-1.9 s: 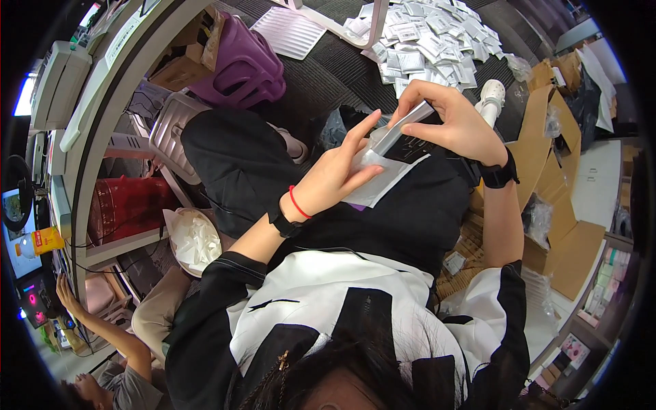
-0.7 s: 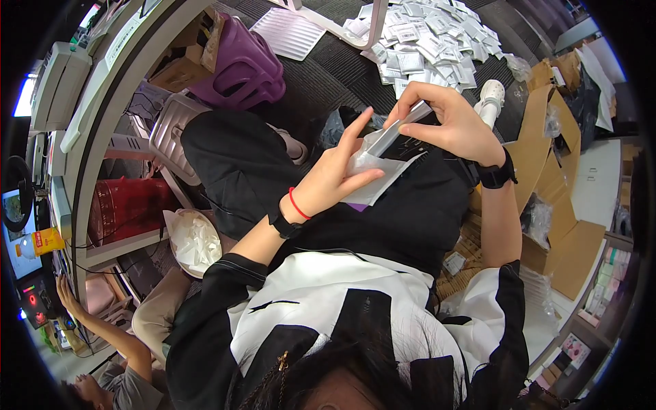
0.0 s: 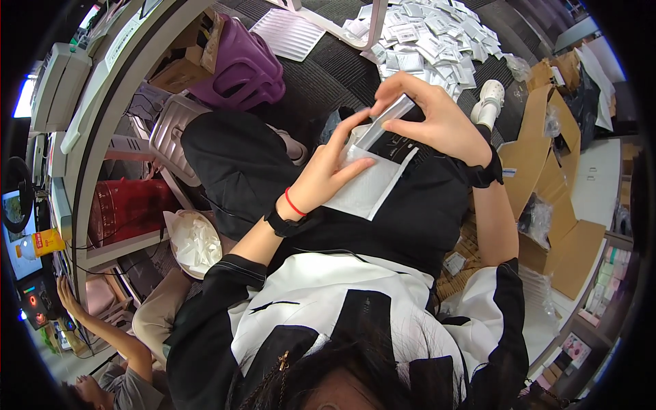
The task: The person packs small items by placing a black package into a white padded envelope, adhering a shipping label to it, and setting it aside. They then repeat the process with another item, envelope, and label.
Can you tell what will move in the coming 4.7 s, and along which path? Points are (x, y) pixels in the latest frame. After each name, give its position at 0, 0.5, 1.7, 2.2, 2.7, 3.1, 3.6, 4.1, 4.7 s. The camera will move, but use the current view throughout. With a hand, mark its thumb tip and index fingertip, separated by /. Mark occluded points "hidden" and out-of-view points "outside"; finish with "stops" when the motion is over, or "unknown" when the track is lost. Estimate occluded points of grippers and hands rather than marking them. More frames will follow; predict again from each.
black package with silver edge: (394, 135) (395, 125) (392, 142) (388, 122) (397, 109) (392, 115) (386, 139) (390, 154) (386, 157)
white padded envelope: (366, 182) (365, 182) (367, 193) (362, 189) (357, 170) (353, 176) (360, 195) (360, 205) (360, 206)
left hand: (374, 161)/(368, 115) (371, 164)/(362, 111) (374, 175)/(369, 116) (374, 178)/(364, 111) (356, 147)/(350, 111) (345, 140)/(345, 123) (356, 164)/(359, 132) (356, 175)/(364, 144) (363, 178)/(366, 140)
right hand: (390, 121)/(387, 102) (396, 112)/(398, 89) (390, 126)/(381, 104) (394, 105)/(391, 86) (415, 90)/(419, 70) (408, 102)/(412, 80) (397, 119)/(383, 98) (401, 132)/(383, 120) (391, 133)/(374, 123)

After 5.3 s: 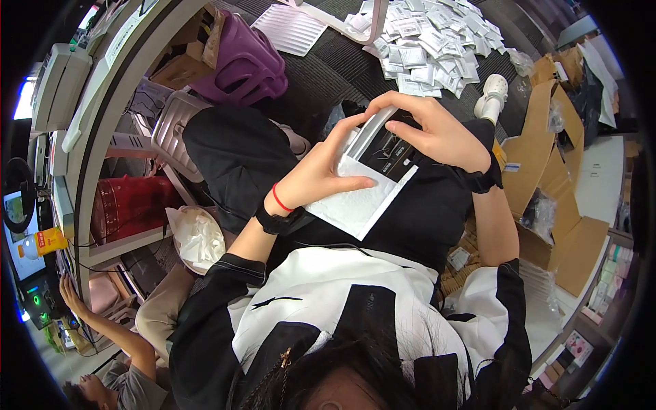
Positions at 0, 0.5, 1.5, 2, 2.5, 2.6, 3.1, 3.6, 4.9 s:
black package with silver edge: (383, 147) (389, 150) (379, 146) (380, 140) (375, 137) (373, 137) (362, 126) (382, 130) (360, 137)
white padded envelope: (358, 197) (362, 203) (349, 183) (354, 178) (359, 177) (357, 174) (352, 159) (362, 167) (355, 164)
left hand: (374, 186)/(368, 116) (367, 149)/(374, 130) (363, 156)/(355, 130) (360, 166)/(367, 149) (368, 171)/(370, 143) (366, 169)/(368, 144) (359, 150)/(360, 136) (368, 159)/(370, 145) (366, 157)/(367, 145)
right hand: (390, 127)/(373, 112) (377, 124)/(370, 107) (376, 132)/(375, 119) (379, 127)/(380, 117) (372, 122)/(374, 112) (369, 123)/(372, 110) (387, 121)/(382, 110) (390, 117)/(388, 108) (382, 141)/(379, 131)

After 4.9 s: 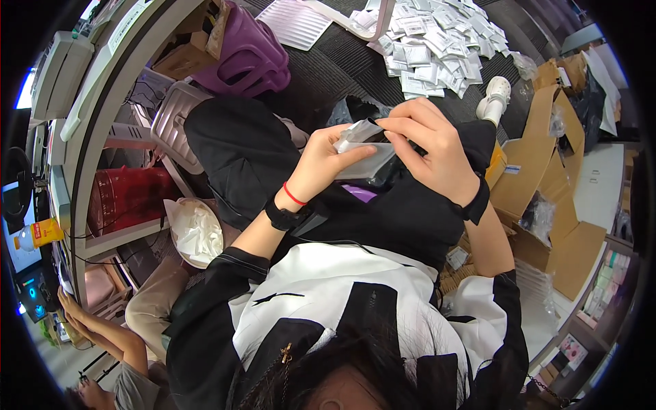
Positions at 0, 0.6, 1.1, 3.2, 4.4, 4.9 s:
white padded envelope: (361, 159) (362, 156) (361, 168) (363, 141) (386, 166) (409, 125)
thin white adhesive liner: hidden hidden hidden (450, 146) hidden (464, 114)
left hand: (373, 153)/(373, 141) (375, 160)/(376, 142) (373, 157)/(372, 146) (345, 122)/(352, 114) (365, 148)/(380, 133) (137, 11)/outside
right hand: (391, 137)/(388, 126) (395, 152)/(388, 139) (381, 155)/(370, 149) (469, 95)/(454, 92) (405, 130)/(405, 113) (439, 107)/(440, 96)

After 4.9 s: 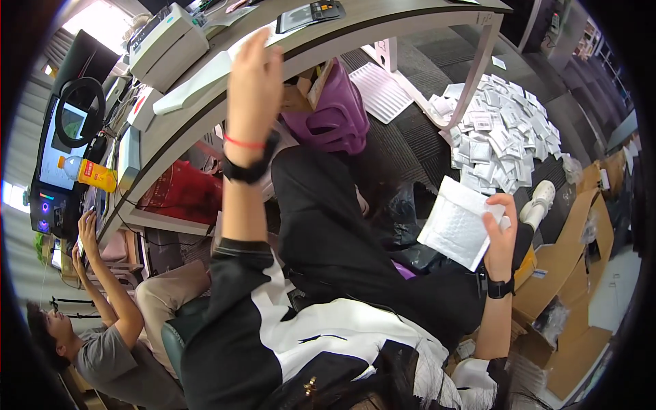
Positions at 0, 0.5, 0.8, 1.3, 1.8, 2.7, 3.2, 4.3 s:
white padded envelope: (460, 223) (449, 235) (439, 223) (388, 182) (319, 128) (313, 115) (312, 111) (309, 99)
barcode shipping label: (254, 52) (254, 52) (254, 52) (254, 52) (254, 52) (272, 49) stops
long white label backing strip: (205, 77) (205, 77) (205, 77) (205, 77) (205, 77) (230, 106) (227, 106) (209, 98)
thin white adhesive liner: (504, 221) (488, 225) hidden hidden hidden hidden hidden hidden
left hand: (276, 50)/(270, 29) (274, 67)/(240, 68) (259, 71)/(237, 66) (209, 87)/(258, 97) (241, 88)/(256, 94) (251, 90)/(279, 85) (251, 87)/(275, 85) (249, 78)/(266, 84)
right hand: (486, 213)/(489, 204) (464, 222)/(471, 205) (451, 208)/(458, 179) (395, 147)/(395, 143) (279, 75)/(267, 61) (270, 81)/(272, 73) (270, 73)/(273, 67) (273, 58)/(274, 55)

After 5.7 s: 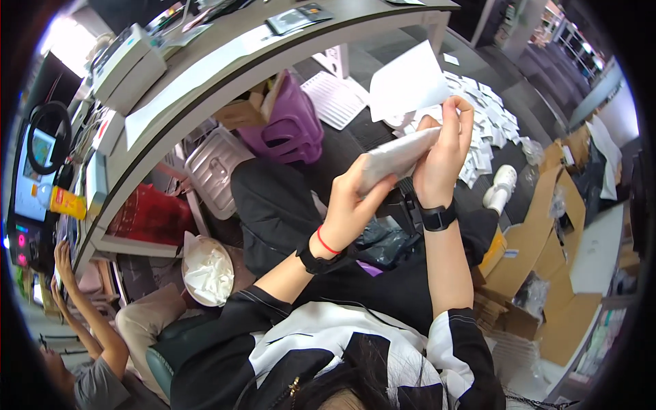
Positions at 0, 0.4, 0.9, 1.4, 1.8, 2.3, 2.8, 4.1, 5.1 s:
white padded envelope: (398, 157) (368, 168) (401, 172) (390, 172) (372, 173) (381, 194) (383, 193) (390, 204) hidden
barcode shipping label: (408, 82) (490, 123) (359, 181) (364, 194) (427, 174) (382, 198) (383, 196) (393, 206) hidden
thin white adhesive liner: hidden hidden hidden hidden (444, 217) (428, 223) (429, 223) hidden (412, 187)
left hand: (394, 185)/(387, 154) (361, 173)/(363, 147) (380, 187)/(387, 156) (378, 200)/(385, 168) (359, 173)/(363, 145) (341, 174)/(360, 144) unknown
right hand: (450, 99)/(445, 96) (502, 147)/(497, 143) (384, 230)/(388, 222) (403, 183)/(401, 169) (448, 188)/(444, 189) (415, 198)/(410, 201) (416, 196)/(410, 198) (423, 190)/(415, 190) (433, 141)/(416, 144)

